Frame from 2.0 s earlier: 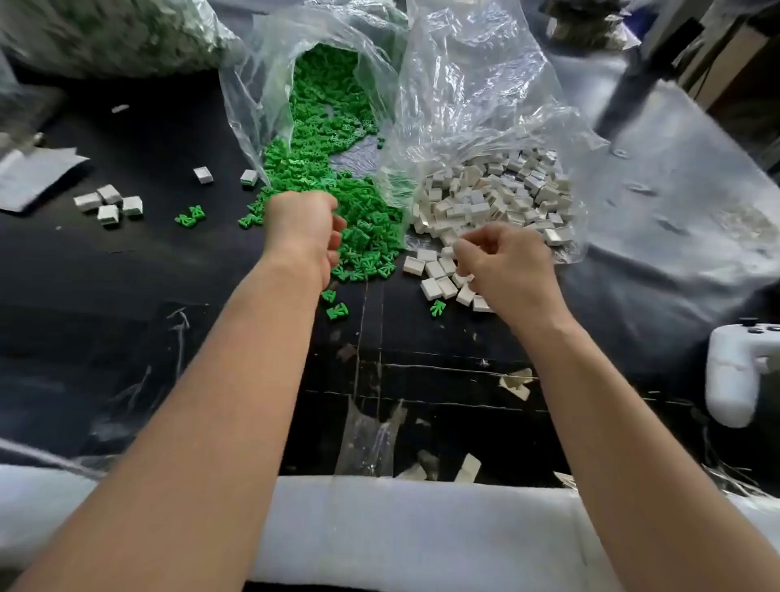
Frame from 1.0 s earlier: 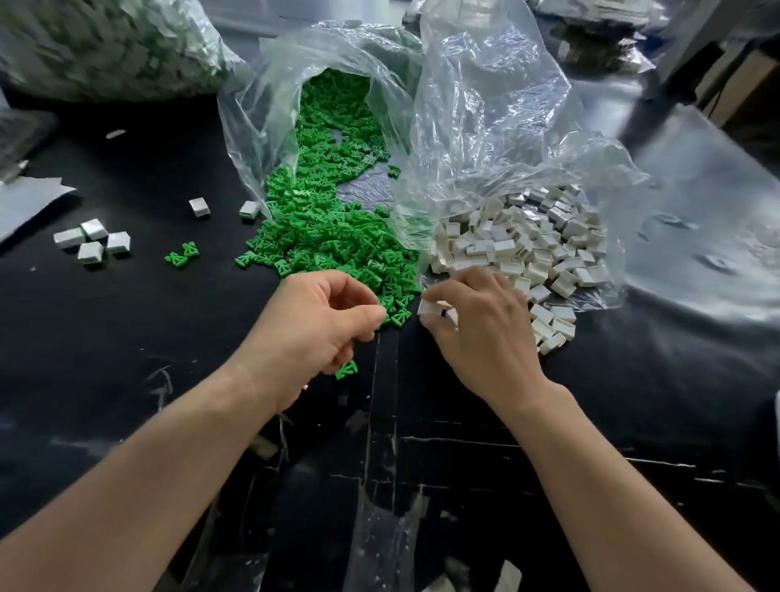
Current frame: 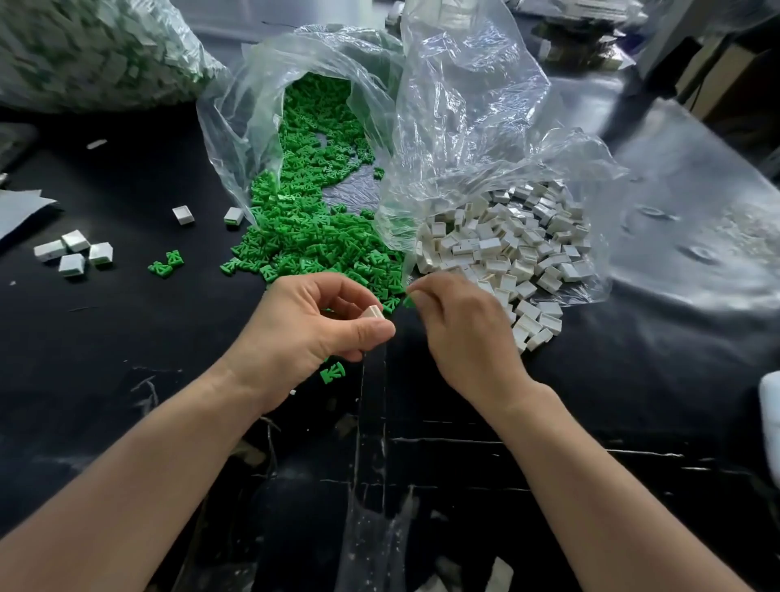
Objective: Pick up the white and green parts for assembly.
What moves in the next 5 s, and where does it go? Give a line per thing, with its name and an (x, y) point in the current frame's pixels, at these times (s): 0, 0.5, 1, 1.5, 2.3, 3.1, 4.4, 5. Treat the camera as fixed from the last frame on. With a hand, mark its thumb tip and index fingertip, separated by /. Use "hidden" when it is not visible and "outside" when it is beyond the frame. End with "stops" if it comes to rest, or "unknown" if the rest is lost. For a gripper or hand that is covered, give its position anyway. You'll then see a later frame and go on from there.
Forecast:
white plastic shell: (373, 314) (388, 318) (389, 319) (390, 320) (391, 328) hidden (396, 349) (392, 350)
green plastic insert: (408, 300) (405, 306) (406, 314) (400, 318) hidden (404, 323) (404, 339) hidden
left hand: (396, 334)/(385, 317) (396, 334)/(398, 321) (401, 330)/(401, 321) (399, 328)/(404, 318) (402, 341)/(403, 340) (415, 343)/(419, 330) (393, 339)/(415, 339) (384, 354)/(395, 357)
right hand: (414, 287)/(404, 289) (416, 300)/(404, 299) (412, 302)/(400, 306) (397, 310)/(394, 327) (394, 328)/(405, 351) (406, 291)/(386, 353) (397, 301)/(365, 362) (389, 312)/(373, 367)

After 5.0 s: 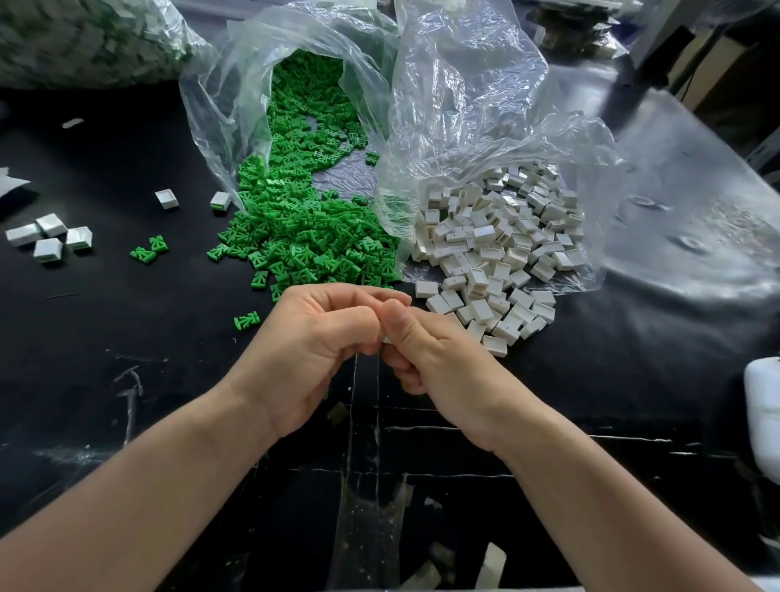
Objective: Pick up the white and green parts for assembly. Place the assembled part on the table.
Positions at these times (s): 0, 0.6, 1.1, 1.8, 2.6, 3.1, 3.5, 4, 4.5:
white plastic shell: (386, 338) (417, 479) (416, 501) stops
white plastic shell: hidden (437, 328) (391, 318) (344, 289) (367, 301) (381, 303) (386, 304) (387, 312) (391, 314)
green plastic insert: hidden hidden hidden (391, 322) (406, 299) (424, 283) (422, 297) (400, 306) (399, 311)
left hand: (378, 343)/(389, 346) (441, 465)/(445, 460) (404, 321)/(400, 313) (349, 297)/(357, 275) (375, 306)/(384, 290) (385, 317)/(378, 301) (390, 323)/(394, 307) (400, 326)/(396, 315) (403, 323)/(402, 316)
right hand: (383, 299)/(366, 356) (427, 309)/(431, 300) (379, 340)/(380, 307) (373, 325)/(367, 317) (390, 308)/(393, 293) (412, 291)/(417, 273) (414, 283)/(420, 273) (396, 303)/(395, 293) (394, 308)/(393, 301)

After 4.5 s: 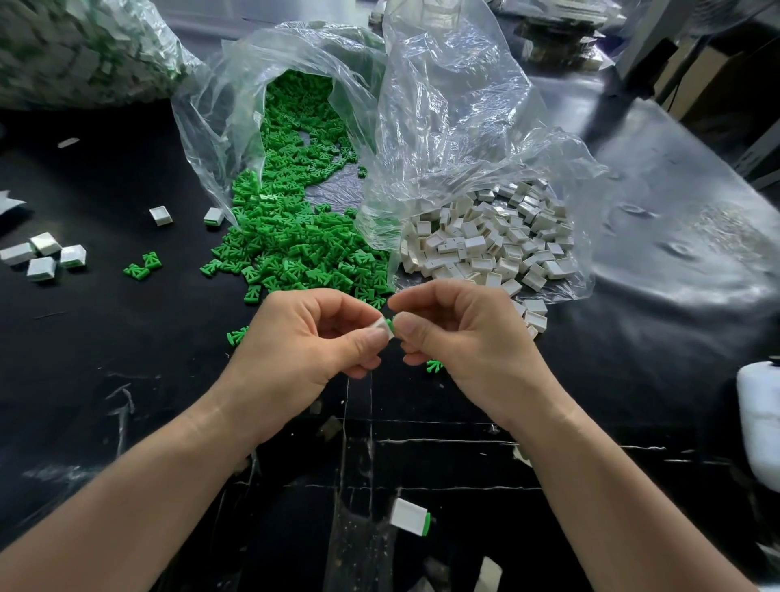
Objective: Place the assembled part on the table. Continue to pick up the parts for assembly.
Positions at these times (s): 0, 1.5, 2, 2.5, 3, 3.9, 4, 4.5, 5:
white plastic shell: (381, 327) (387, 309) (377, 326) hidden hidden hidden (382, 475) stops
green plastic insert: (390, 325) (399, 305) (391, 324) hidden hidden hidden (400, 478) stops
white plastic shell: (418, 301) (418, 301) (418, 301) (418, 301) (418, 301) (418, 301) (416, 303) (354, 306) (316, 288)
left hand: (393, 336)/(392, 329) (395, 324)/(415, 311) (401, 338)/(416, 322) (388, 333)/(415, 336) (398, 345)/(418, 337) (442, 476)/(442, 471) (437, 439)/(441, 436) (358, 307)/(363, 294) (332, 286)/(333, 269)
right hand: (385, 322)/(383, 315) (405, 274)/(340, 357) (396, 286)/(362, 360) (386, 296)/(357, 363) (384, 301)/(363, 371) (411, 297)/(413, 268) (408, 298)/(408, 276) (375, 323)/(368, 293) (400, 339)/(368, 325)

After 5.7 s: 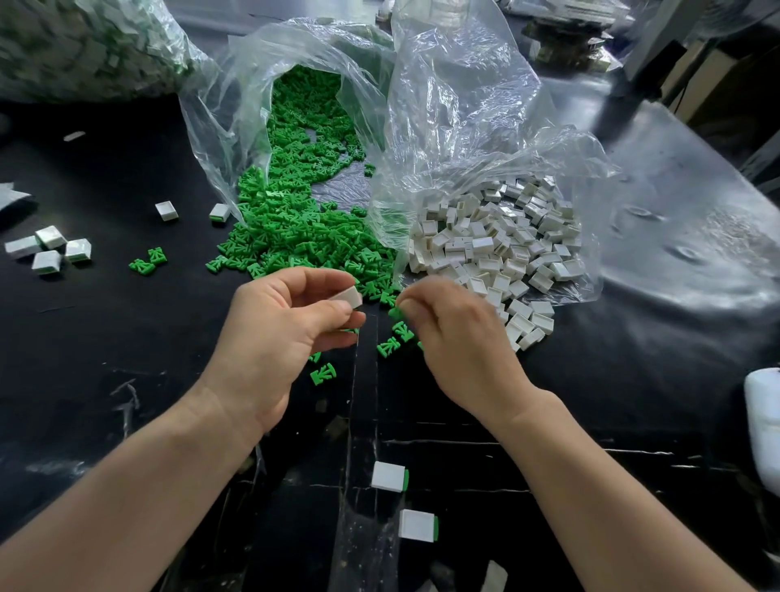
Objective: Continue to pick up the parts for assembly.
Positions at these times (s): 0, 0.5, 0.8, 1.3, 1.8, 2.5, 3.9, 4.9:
white plastic shell: (347, 298) (372, 321) (373, 322) (376, 320) (354, 310) (372, 320) (399, 326) (386, 337)
green plastic insert: (396, 312) (416, 299) (411, 303) (401, 311) (403, 306) (390, 318) (415, 327) (384, 325)
left hand: (350, 303)/(359, 283) (378, 332)/(382, 312) (381, 333)/(384, 312) (387, 334)/(386, 314) (377, 323)/(396, 299) (395, 335)/(393, 320) (410, 350)/(419, 337) (387, 333)/(416, 342)
right hand: (401, 296)/(394, 303) (410, 304)/(397, 289) (399, 312)/(395, 292) (392, 312)/(394, 299) (392, 310)/(393, 296) (384, 320)/(385, 313) (415, 274)/(357, 343) (392, 297)/(367, 363)

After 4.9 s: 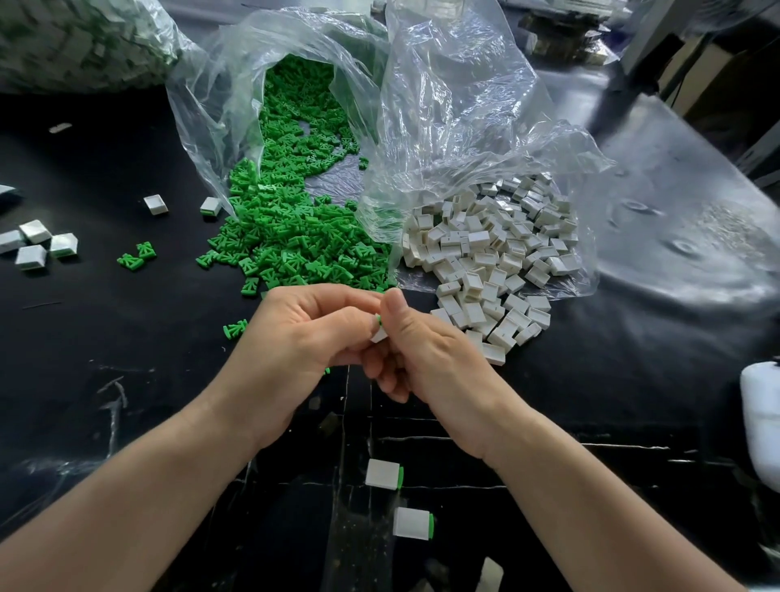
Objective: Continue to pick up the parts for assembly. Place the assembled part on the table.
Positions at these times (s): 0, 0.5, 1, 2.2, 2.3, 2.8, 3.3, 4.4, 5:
white plastic shell: (379, 332) hidden hidden (454, 495) stops
green plastic insert: (378, 320) hidden hidden (471, 507) stops
white plastic shell: hidden hidden hidden (449, 334) (450, 335) (359, 308) (362, 309) (373, 317) (375, 335)
left hand: (381, 328)/(410, 337) (395, 338)/(406, 342) (389, 339)/(406, 344) (388, 330)/(395, 338) (381, 326)/(390, 333) (355, 295)/(364, 295) (390, 333)/(383, 301) (394, 329)/(399, 301) (396, 349)/(390, 356)
right hand: (386, 292)/(361, 359) (382, 302)/(356, 347) (378, 293)/(337, 332) (450, 318)/(432, 304) (449, 321)/(432, 306) (376, 320)/(369, 303) (388, 317)/(376, 306) (389, 308)/(387, 306) (382, 332)/(390, 349)

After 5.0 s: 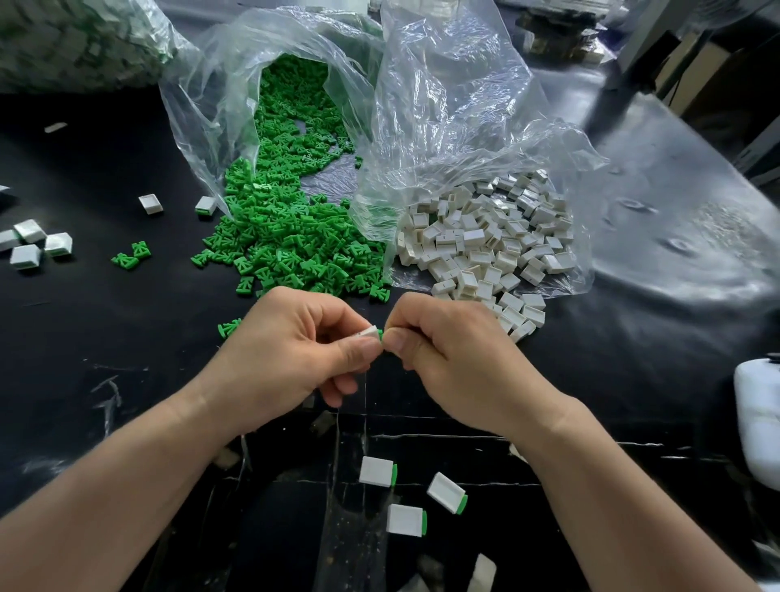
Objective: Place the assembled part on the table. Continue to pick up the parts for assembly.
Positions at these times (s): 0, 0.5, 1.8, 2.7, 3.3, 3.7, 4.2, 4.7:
white plastic shell: (368, 333) (380, 314) (371, 319) (401, 342) (412, 494) stops
green plastic insert: (380, 333) (402, 314) hidden (406, 327) (431, 500) stops
white plastic shell: hidden hidden hidden hidden (393, 312) (364, 328) (370, 312) (375, 311)
green plastic insert: (384, 340) (384, 340) (384, 340) (384, 340) (384, 340) (396, 339) (399, 300) (394, 306)
left hand: (388, 346)/(384, 354) (401, 331)/(406, 309) (379, 320)/(373, 254) (412, 344)/(409, 341) (382, 313)/(381, 299) (372, 321)/(379, 312) (365, 326)/(374, 303) (378, 324)/(375, 308)
right hand: (376, 330)/(384, 347) (417, 270)/(361, 329) (376, 285)/(333, 348) (412, 259)/(405, 329) (376, 326)/(381, 294) (372, 339)/(374, 320) (396, 298)/(399, 279) (391, 301)/(391, 291)

